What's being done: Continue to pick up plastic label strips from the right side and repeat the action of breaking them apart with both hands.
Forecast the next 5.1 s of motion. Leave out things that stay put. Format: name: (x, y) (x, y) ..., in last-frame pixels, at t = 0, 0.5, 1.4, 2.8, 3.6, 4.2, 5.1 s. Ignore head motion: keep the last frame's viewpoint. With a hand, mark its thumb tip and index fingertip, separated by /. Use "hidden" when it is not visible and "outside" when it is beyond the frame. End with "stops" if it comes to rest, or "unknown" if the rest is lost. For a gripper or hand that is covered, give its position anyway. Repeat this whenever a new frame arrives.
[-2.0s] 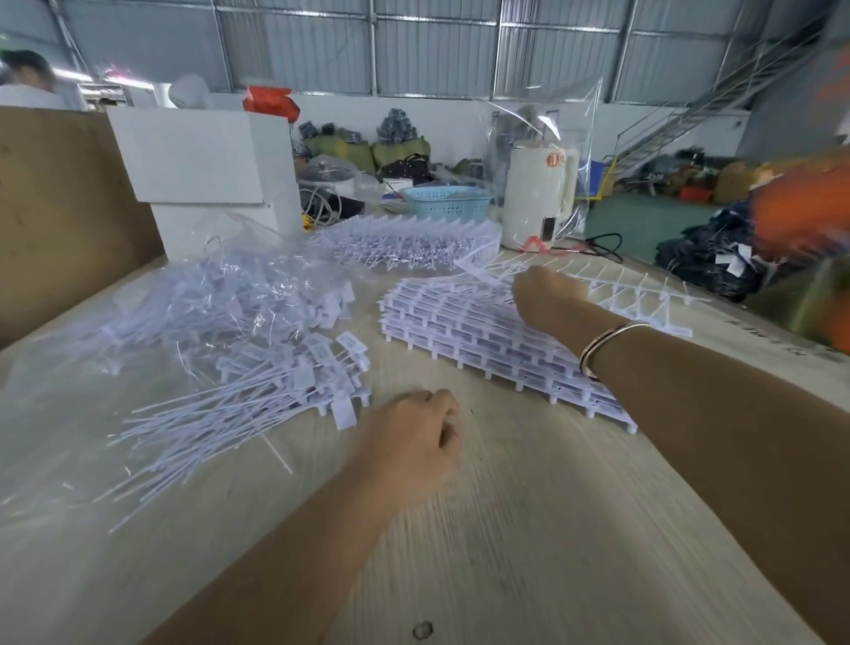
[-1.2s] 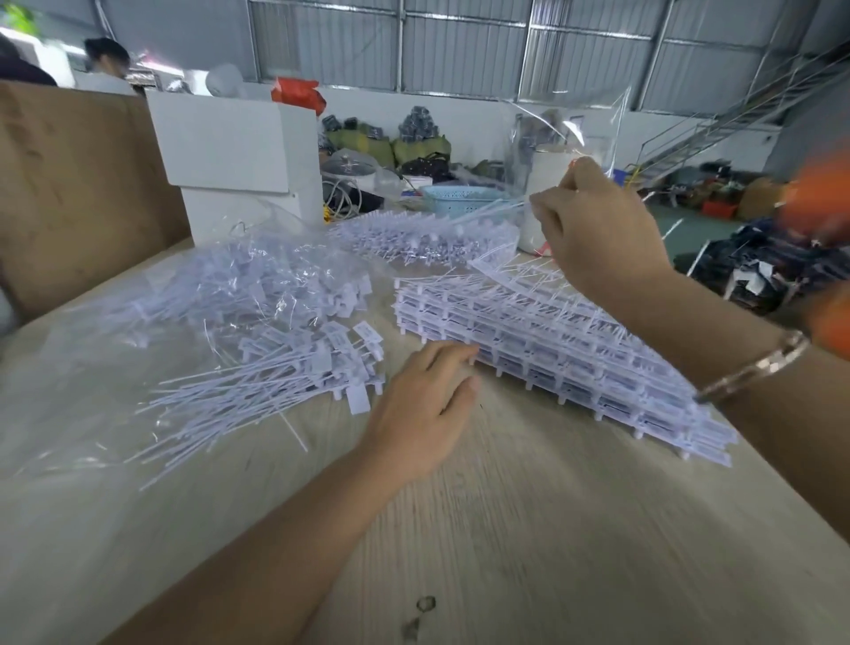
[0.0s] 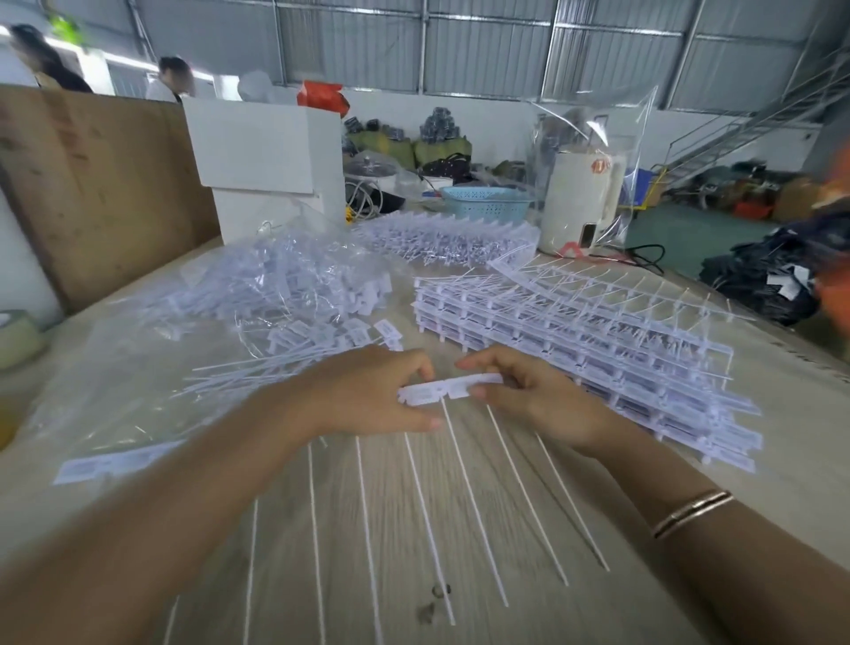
white plastic label strip: (312, 446) (291, 455) (287, 455) (289, 456) (284, 462) (281, 467) (329, 428)
left hand: (441, 421)/(429, 393) (452, 443)/(448, 418) (448, 447)/(432, 411) (435, 437)/(441, 416) (448, 408)/(443, 415) (465, 402)/(463, 413) (474, 414)/(484, 349)
right hand: (465, 388)/(453, 368) (471, 429)/(466, 431) (442, 411)/(451, 435) (462, 411)/(467, 427) (452, 401)/(449, 401) (477, 393)/(477, 402) (444, 402)/(454, 427)

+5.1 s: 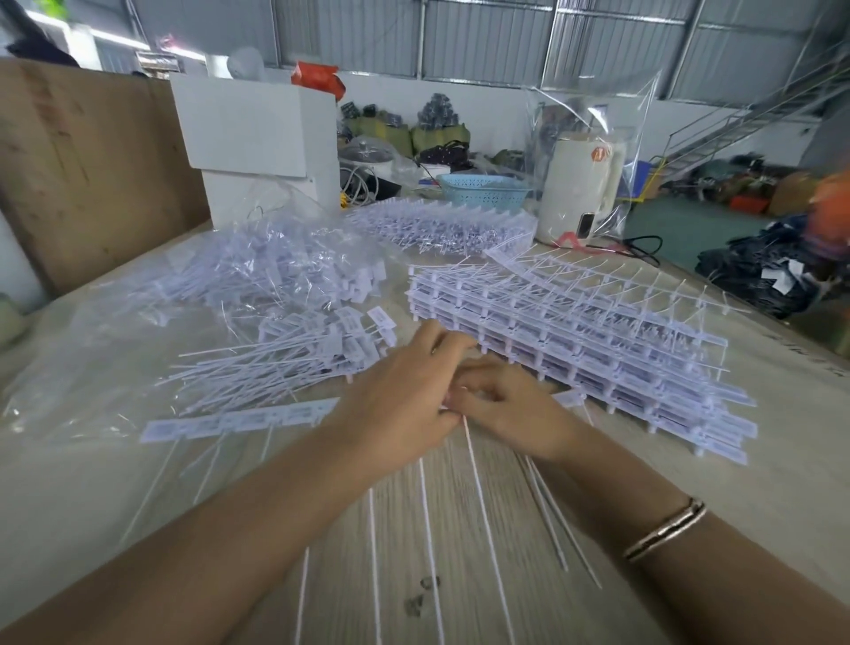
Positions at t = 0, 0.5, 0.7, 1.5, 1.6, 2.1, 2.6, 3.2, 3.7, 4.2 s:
white plastic label strip: (319, 414) (344, 404) (343, 407) (336, 412) (335, 410) (361, 406) (360, 408) (350, 409) (359, 402) (406, 403)
left hand: (466, 401)/(478, 336) (446, 398)/(436, 388) (444, 396)/(435, 386) (456, 413)/(446, 365) (446, 413)/(442, 378) (438, 395)/(430, 387) (442, 392)/(435, 395) (443, 384)/(427, 403) (453, 397)/(446, 350) (438, 407)/(432, 392)
right hand: (436, 389)/(446, 414) (454, 397)/(458, 402) (453, 393)/(453, 390) (435, 394)/(435, 408) (441, 393)/(445, 408) (446, 392)/(449, 390) (451, 377)/(455, 389) (515, 327)/(512, 340) (442, 366)/(431, 385) (445, 392)/(452, 402)

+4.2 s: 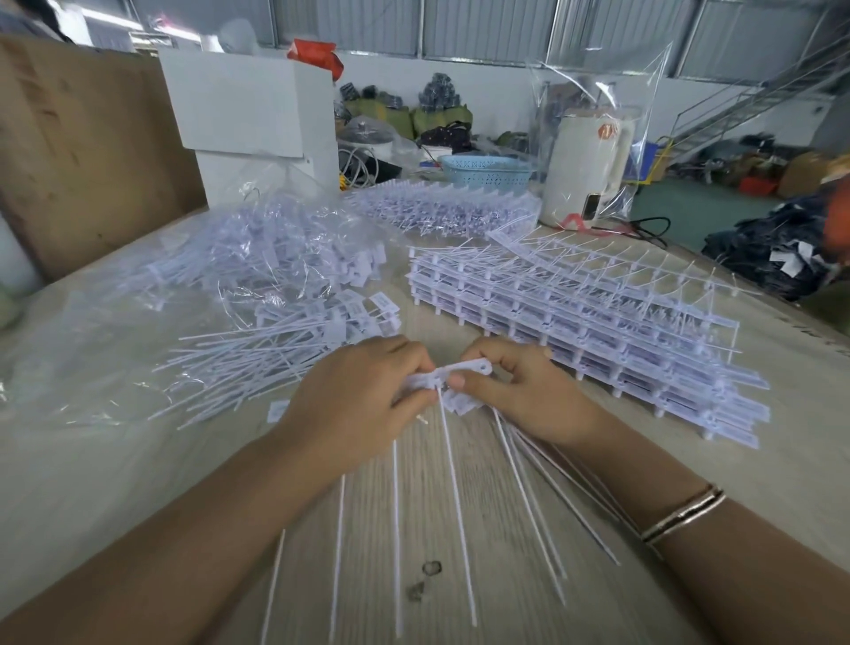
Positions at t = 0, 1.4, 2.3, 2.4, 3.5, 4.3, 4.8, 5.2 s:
white plastic label strip: (405, 386) (418, 377) (405, 384) (386, 377) (434, 381) (431, 386) (442, 373) (444, 370)
left hand: (438, 389)/(432, 375) (416, 389)/(429, 358) (443, 367)/(448, 361) (433, 349)/(435, 347) (434, 378)/(438, 371) (460, 403)/(450, 371) (431, 378)/(437, 361) (431, 377)/(442, 355)
right hand: (445, 375)/(453, 385) (474, 348)/(476, 375) (464, 349)/(446, 355) (493, 327)/(480, 334) (449, 378)/(442, 375) (435, 374)/(441, 396) (443, 380)/(448, 392) (442, 374)/(439, 387)

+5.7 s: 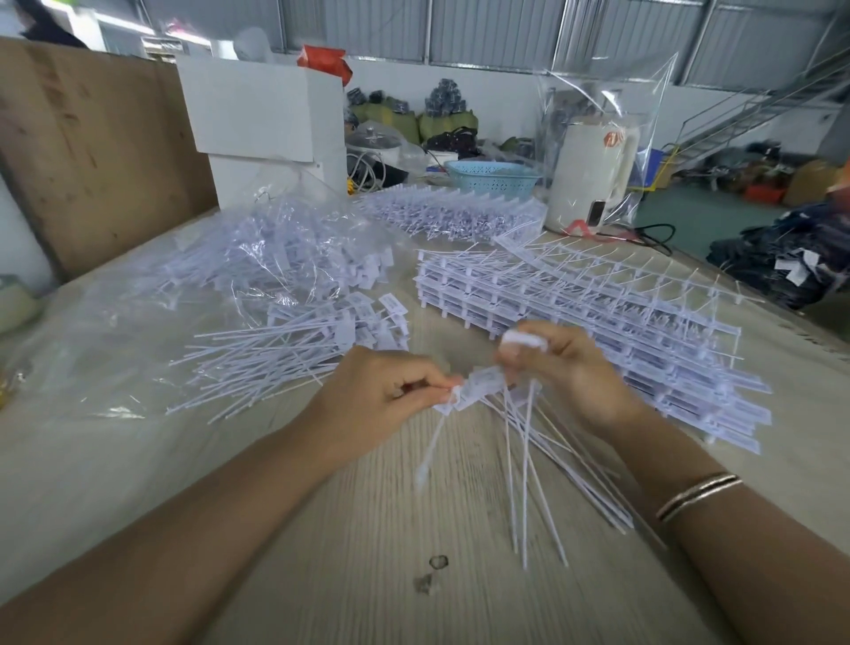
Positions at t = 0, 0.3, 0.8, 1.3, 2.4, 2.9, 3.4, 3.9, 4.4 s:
white plastic label strip: (445, 403) (454, 380) hidden hidden hidden hidden hidden hidden hidden
bunch of white plastic tags: hidden hidden (509, 407) (472, 406) (254, 134) (316, 338) hidden hidden hidden
pair of white plastic tags: hidden hidden hidden hidden (443, 401) (443, 401) (443, 401) (424, 340) hidden
left hand: (450, 393)/(454, 384) (455, 380)/(467, 360) (444, 372)/(458, 349) (494, 391)/(439, 435) (273, 188)/(295, 194) (302, 322)/(296, 340) (372, 336)/(371, 328) (404, 339)/(394, 352) (300, 321)/(324, 306)
right hand: (495, 350)/(494, 366) (486, 373)/(496, 374) (516, 331)/(530, 331) (496, 403)/(507, 439) (520, 364)/(485, 369) (506, 373)/(472, 386) (507, 374)/(470, 386) (526, 355)/(488, 358) (528, 358)/(493, 359)

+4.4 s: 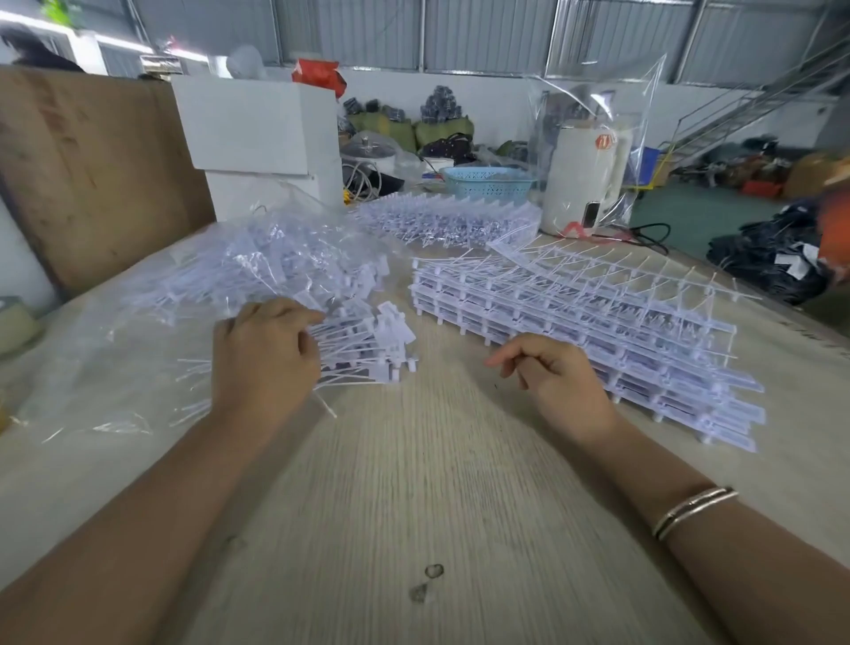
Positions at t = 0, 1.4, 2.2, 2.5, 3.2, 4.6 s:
white plastic label strip: hidden (484, 371) (306, 402) (289, 414) (276, 416) (292, 422)
left hand: (296, 334)/(320, 318) (453, 256)/(482, 262) (440, 385)/(412, 379) (452, 385)/(449, 375) (453, 397)/(449, 347) (446, 375)/(450, 390)
right hand: (523, 363)/(486, 366) (474, 402)/(453, 327) (481, 349)/(485, 372) (459, 382)/(464, 395) (456, 368)/(448, 373) (474, 346)/(477, 355)

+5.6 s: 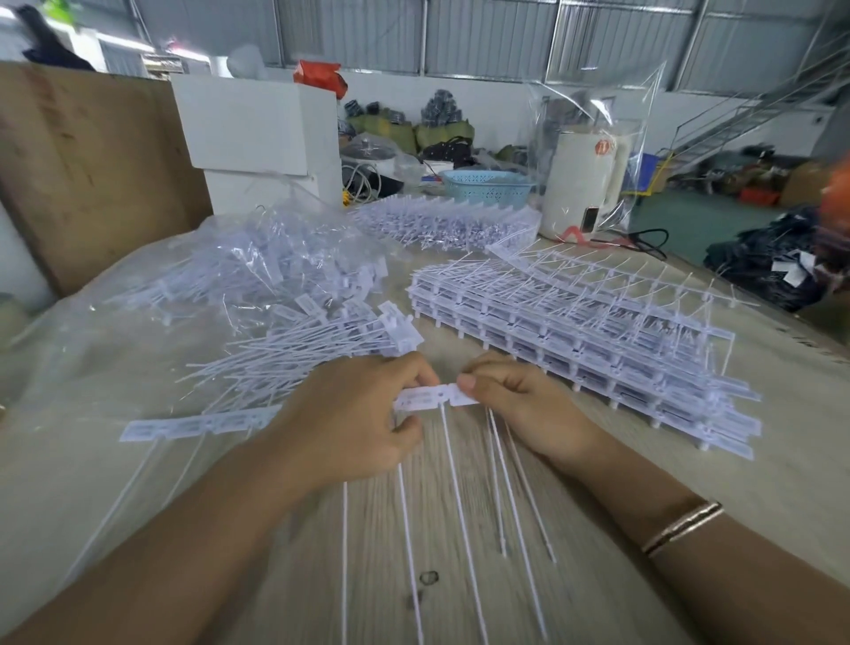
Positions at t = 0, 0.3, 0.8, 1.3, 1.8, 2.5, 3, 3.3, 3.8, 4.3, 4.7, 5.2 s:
white plastic label strip: (292, 418) (285, 418) (276, 411) (312, 411) (323, 405) (303, 406) (320, 412) (359, 399) (356, 396) (350, 401) (350, 404) (360, 402)
left hand: (426, 413)/(437, 386) (435, 401)/(431, 391) (426, 403)/(424, 386) (458, 408)/(450, 370) (437, 398)/(436, 379) (432, 399)/(433, 372) (456, 411)/(450, 375) (432, 405)/(441, 379) (437, 392)/(431, 385) (448, 395)/(444, 385) (454, 400)/(430, 371) (451, 400)/(435, 364)
right hand: (456, 379)/(466, 411) (445, 397)/(440, 396) (488, 356)/(490, 377) (430, 395)/(427, 407) (448, 390)/(445, 401) (486, 359)/(486, 370) (426, 399)/(423, 411) (458, 382)/(454, 395) (450, 386)/(443, 380) (497, 350)/(491, 369) (488, 364)/(482, 341) (429, 384)/(423, 394)

